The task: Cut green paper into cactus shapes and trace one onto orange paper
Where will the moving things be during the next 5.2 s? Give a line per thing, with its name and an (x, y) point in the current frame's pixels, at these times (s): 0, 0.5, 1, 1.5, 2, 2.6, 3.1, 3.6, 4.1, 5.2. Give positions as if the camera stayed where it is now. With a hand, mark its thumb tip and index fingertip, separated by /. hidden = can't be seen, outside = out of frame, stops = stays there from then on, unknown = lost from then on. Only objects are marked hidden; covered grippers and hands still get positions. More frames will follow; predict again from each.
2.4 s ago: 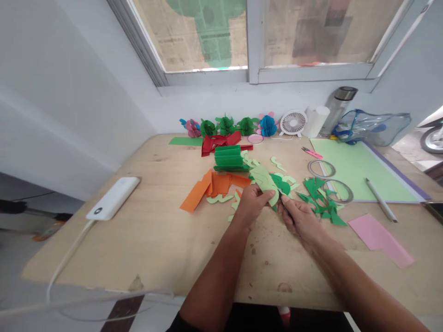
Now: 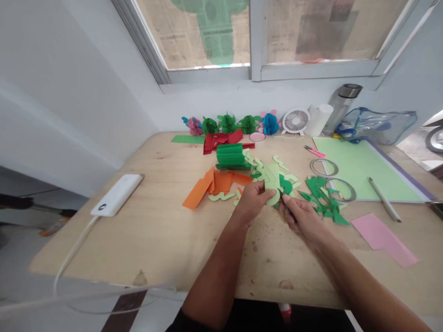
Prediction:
light green paper piece: (271, 181) (273, 181) (275, 181) (277, 181) (279, 182) (279, 182) (279, 182) (276, 182) (280, 187) (279, 187)
small black scissors: (284, 203) (284, 203) (284, 203) (284, 203) (283, 203) (284, 203) (284, 203) (292, 190) (299, 191) (300, 188)
right hand: (282, 194)/(281, 213) (282, 193)/(282, 214) (281, 194)/(282, 214) (282, 194)/(281, 214) (281, 194)/(282, 215) (282, 194)/(282, 214) (282, 194)/(283, 213) (286, 192)/(285, 201) (288, 193)/(289, 199) (297, 195)/(296, 192)

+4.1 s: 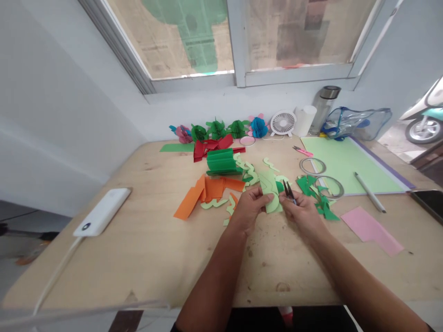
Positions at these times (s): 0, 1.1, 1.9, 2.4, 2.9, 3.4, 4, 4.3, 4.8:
small black scissors: (289, 192) (289, 189) (285, 213) stops
left hand: (278, 195)/(277, 193) (271, 190)/(267, 190) (273, 191)/(270, 192) (274, 191)/(271, 196) (273, 192)/(270, 194) (272, 193)/(269, 196) (272, 193)/(270, 193) stops
right hand: (278, 195)/(280, 201) (286, 196)/(286, 192) (280, 197)/(282, 212) (278, 196)/(284, 216) stops

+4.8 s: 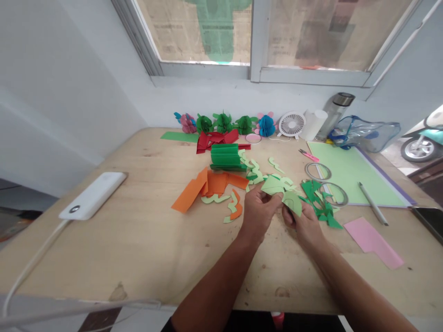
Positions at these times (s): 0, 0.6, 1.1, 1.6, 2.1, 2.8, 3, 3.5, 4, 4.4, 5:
small black scissors: (291, 215) (291, 216) hidden hidden hidden (289, 219) (290, 220) (283, 204) stops
left hand: (284, 194)/(281, 193) (284, 194)/(279, 196) (283, 192)/(278, 196) stops
right hand: (284, 200)/(292, 222) (285, 199)/(292, 222) (283, 200)/(291, 221) (281, 201)/(291, 222) (281, 202)/(282, 216) (285, 197)/(283, 217) (285, 197)/(283, 215) (283, 198)/(288, 222) stops

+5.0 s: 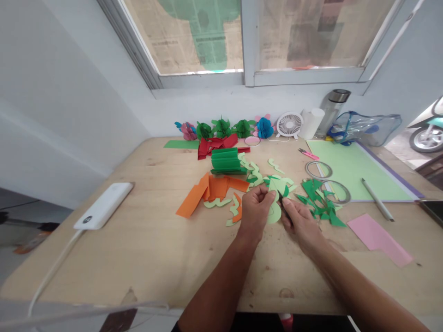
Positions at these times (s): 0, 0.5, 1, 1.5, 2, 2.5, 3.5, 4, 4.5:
light green paper piece: (276, 199) (275, 200) (277, 203) (276, 206) (276, 207) (278, 211) (277, 212) stops

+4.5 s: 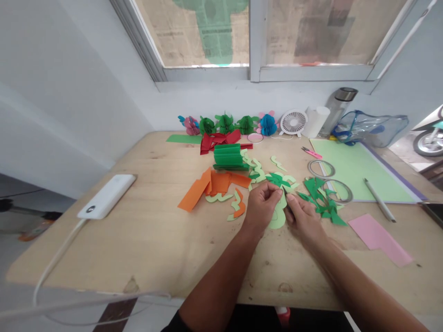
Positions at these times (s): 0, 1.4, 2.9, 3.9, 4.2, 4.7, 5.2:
light green paper piece: (278, 210) (272, 212) (277, 187) (267, 181) (269, 183) stops
small black scissors: (287, 202) (285, 202) (311, 190) (289, 208) (292, 207) stops
left hand: (284, 191)/(281, 197) (282, 194)/(278, 197) (274, 186)/(266, 186) (275, 182)/(273, 185) (280, 183)/(280, 188) stops
right hand: (286, 194)/(292, 217) (284, 194)/(292, 220) (293, 191)/(298, 195) (287, 193)/(279, 206) (291, 191)/(282, 205) stops

